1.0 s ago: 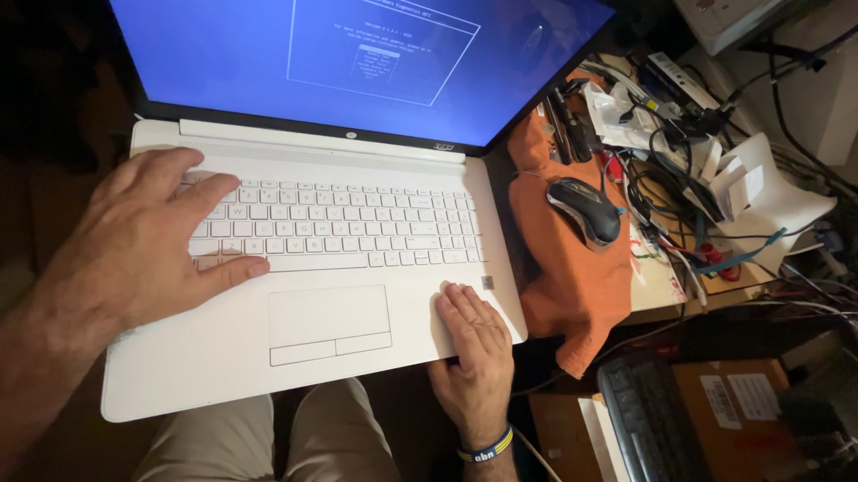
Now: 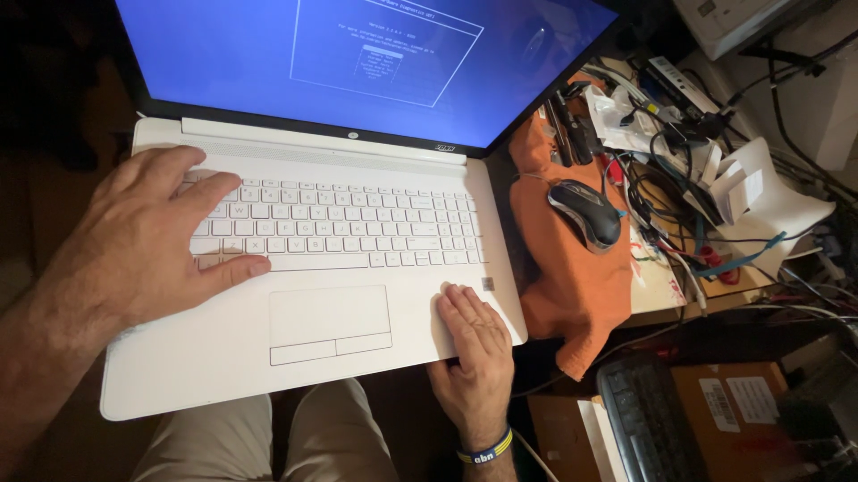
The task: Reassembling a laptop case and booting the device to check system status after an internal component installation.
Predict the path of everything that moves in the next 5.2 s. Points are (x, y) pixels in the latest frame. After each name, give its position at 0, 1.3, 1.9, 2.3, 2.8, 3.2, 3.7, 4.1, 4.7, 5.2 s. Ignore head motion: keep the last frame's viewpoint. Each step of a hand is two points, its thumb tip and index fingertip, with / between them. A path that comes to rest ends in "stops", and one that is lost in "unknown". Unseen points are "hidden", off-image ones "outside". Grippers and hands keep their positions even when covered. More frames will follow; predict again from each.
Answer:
right hand: (436, 335)/(441, 298) (432, 334)/(442, 299) (432, 338)/(442, 297) (469, 314)/(494, 260) (460, 304)/(489, 253) stops

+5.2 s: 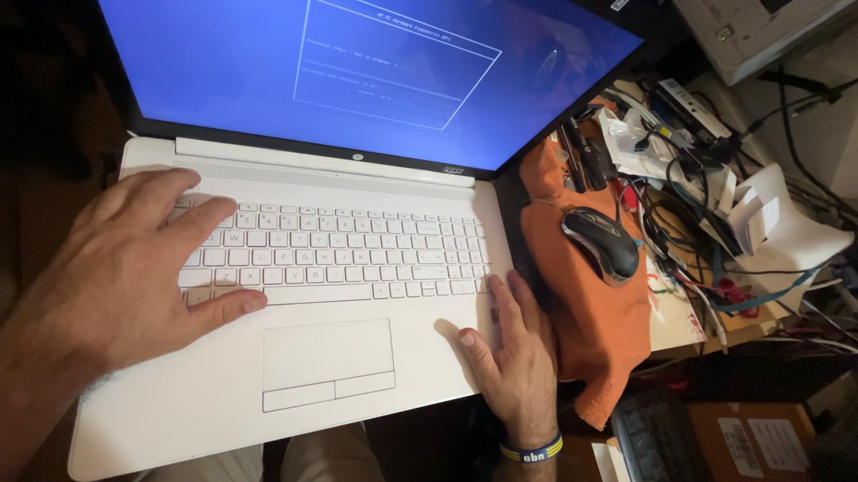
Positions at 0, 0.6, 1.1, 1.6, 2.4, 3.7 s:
left hand: (254, 301)/(226, 207) (257, 305)/(225, 206) (258, 305)/(226, 207) (258, 305)/(225, 204) (255, 285)/(172, 202) (252, 283)/(178, 205)

